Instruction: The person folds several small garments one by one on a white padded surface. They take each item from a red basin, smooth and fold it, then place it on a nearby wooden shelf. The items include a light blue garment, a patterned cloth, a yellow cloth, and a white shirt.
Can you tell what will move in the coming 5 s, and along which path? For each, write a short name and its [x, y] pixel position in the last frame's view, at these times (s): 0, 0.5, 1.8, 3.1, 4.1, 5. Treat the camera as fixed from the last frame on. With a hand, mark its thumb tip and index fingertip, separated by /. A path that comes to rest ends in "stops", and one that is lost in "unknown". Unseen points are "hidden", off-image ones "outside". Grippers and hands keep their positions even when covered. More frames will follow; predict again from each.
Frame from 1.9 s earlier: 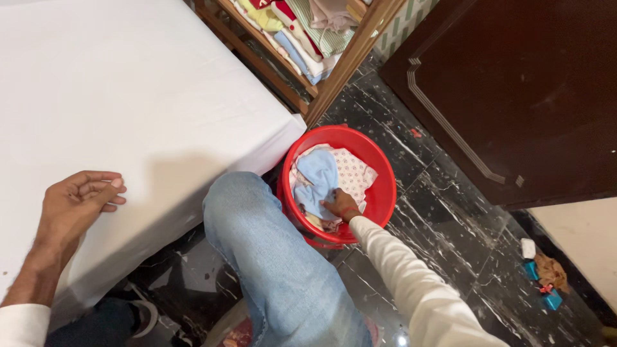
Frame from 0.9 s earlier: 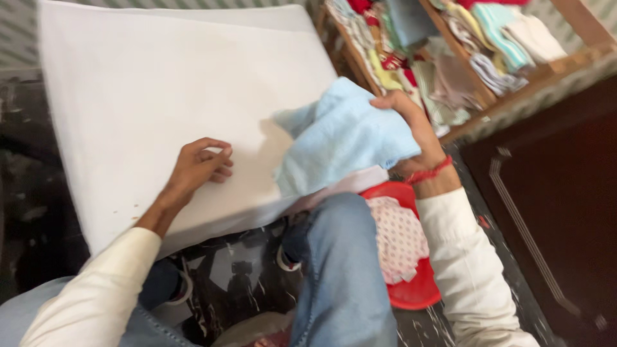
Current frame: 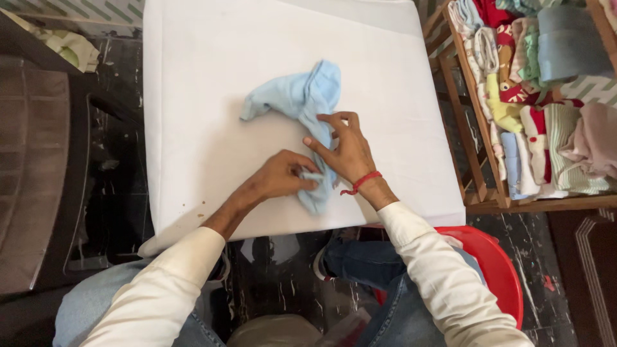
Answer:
light blue baby pants: [308, 108] [318, 123] [498, 74] [295, 155] [301, 153] [300, 151]
left hand: [317, 187]/[319, 175] [298, 126]/[293, 129] outside/[473, 16] [286, 156]/[258, 114] [299, 172]/[261, 131] [305, 174]/[281, 131]
right hand: [307, 143]/[319, 119] [328, 123]/[323, 113] [488, 83]/[499, 75] [290, 134]/[288, 105] [311, 111]/[317, 80] [311, 149]/[314, 113]

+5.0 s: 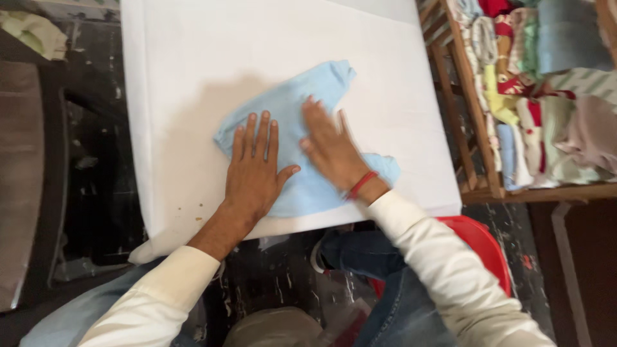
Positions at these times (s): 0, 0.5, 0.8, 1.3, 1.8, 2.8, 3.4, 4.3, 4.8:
light blue baby pants: [293, 145] [297, 142] [299, 142] [293, 142] [304, 117] [290, 110] [294, 100] [295, 111] [292, 115]
left hand: [298, 169]/[272, 124] [300, 183]/[281, 140] [306, 201]/[287, 152] [257, 204]/[258, 197] [254, 134]/[250, 126] [241, 125]/[240, 119] [285, 141]/[259, 102] [276, 141]/[249, 108] [247, 132]/[227, 123]
right hand: [304, 142]/[307, 105] [349, 172]/[369, 145] [385, 171]/[398, 147] [390, 179]/[393, 170] [373, 81]/[375, 76] [339, 82]/[341, 58] [276, 121]/[271, 88] [341, 73]/[360, 48] [345, 72]/[346, 75]

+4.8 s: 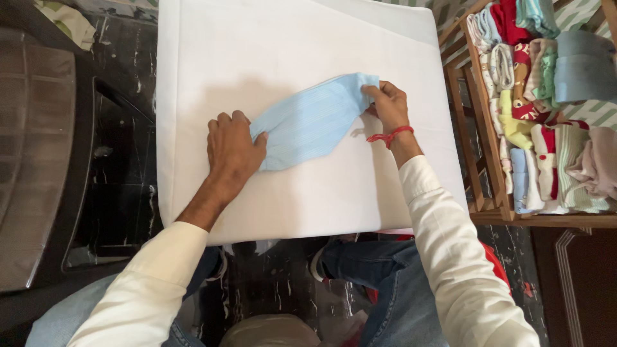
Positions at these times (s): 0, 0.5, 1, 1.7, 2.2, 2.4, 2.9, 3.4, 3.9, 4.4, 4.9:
light blue baby pants: [308, 123] [330, 142] [322, 142] [326, 141] [327, 137] [320, 136] [310, 138] stops
left hand: [264, 137]/[245, 127] [285, 130]/[265, 123] [310, 166]/[292, 126] [312, 165]/[294, 125] [325, 183]/[321, 147] [326, 182]/[321, 147] [326, 182]/[320, 145] [323, 172]/[315, 138] [323, 172]/[316, 140] [318, 166]/[310, 134] [319, 167]/[317, 140]
right hand: [365, 86]/[364, 89] [405, 114]/[404, 118] [308, 155]/[318, 119] [397, 117]/[422, 115] [391, 120]/[399, 124] [368, 121]/[380, 116] [338, 159]/[346, 135] [338, 158]/[342, 139] [338, 158]/[336, 144] [330, 157]/[332, 144] [332, 149]/[335, 144]

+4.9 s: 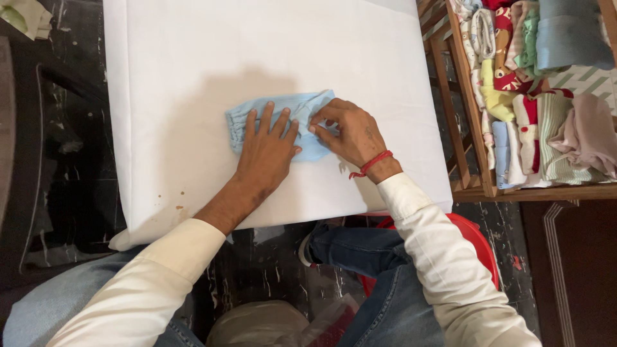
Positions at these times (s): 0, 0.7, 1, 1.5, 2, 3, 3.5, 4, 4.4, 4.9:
light blue baby pants: [289, 120] [284, 125] [285, 126] [305, 129] [318, 117] [303, 106] [309, 116] [308, 113] [315, 116] [310, 113]
left hand: [299, 150]/[296, 122] [259, 127]/[234, 112] [267, 122]/[242, 107] [288, 78]/[285, 85] [311, 141]/[314, 116] [281, 98]/[274, 95] [312, 139]/[297, 92] [316, 170]/[298, 109] [311, 158]/[306, 110] [288, 142]/[302, 118]
right hand: [310, 130]/[314, 125] [308, 130]/[307, 124] [306, 130]/[307, 124] [316, 95]/[308, 107] [340, 103]/[341, 98] [316, 131]/[310, 107] [316, 106]/[317, 102] [299, 119]/[314, 87] [328, 103]/[354, 94] [312, 119]/[327, 127]

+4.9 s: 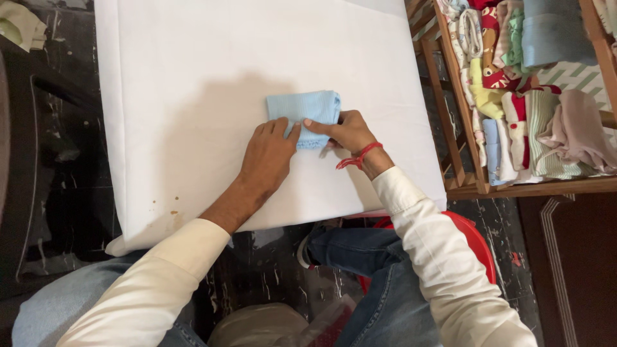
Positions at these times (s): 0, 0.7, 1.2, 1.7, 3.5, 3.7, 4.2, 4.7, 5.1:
light blue baby pants: [304, 118] [366, 90] outside outside hidden hidden hidden hidden hidden
white floral cloth with pink edging: hidden hidden hidden hidden hidden [439, 323] [380, 278] [407, 277] [492, 293]
left hand: [283, 147]/[296, 123] [315, 141]/[315, 100] [303, 152]/[307, 125] [301, 152]/[303, 130] [299, 158]/[302, 139] [298, 163]/[301, 147] [293, 167]/[297, 154] [286, 167]/[295, 151] [290, 164]/[297, 147]
right hand: [306, 124]/[321, 131] [376, 96]/[371, 93] outside outside unknown

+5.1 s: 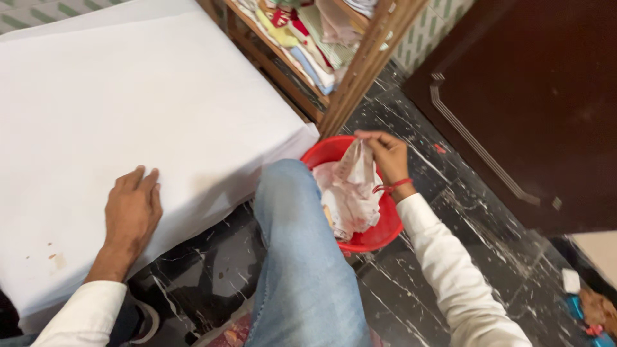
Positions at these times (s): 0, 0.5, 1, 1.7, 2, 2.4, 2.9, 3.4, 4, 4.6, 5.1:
white floral cloth with pink edging: [355, 178] [77, 118] [79, 154] [76, 149] [82, 152] [80, 150] [47, 124] [127, 197] [11, 99] [87, 136] [105, 148]
left hand: [157, 188]/[156, 172] [154, 174]/[142, 154] [41, 158]/[38, 153] [110, 159]/[93, 146] [80, 145]/[79, 148] [72, 160]/[62, 149] outside [94, 262]/[99, 252] outside [71, 205]/[75, 198] [93, 231]/[93, 220]
right hand: [368, 140]/[361, 136] [161, 58]/[147, 47] [147, 109]/[137, 101] [125, 122]/[120, 118] [124, 134]/[118, 127] [132, 110]/[123, 107] [145, 65]/[136, 58] [213, 192]/[211, 192] [150, 90]/[135, 80] [197, 140]/[192, 136] [217, 157]/[213, 150]

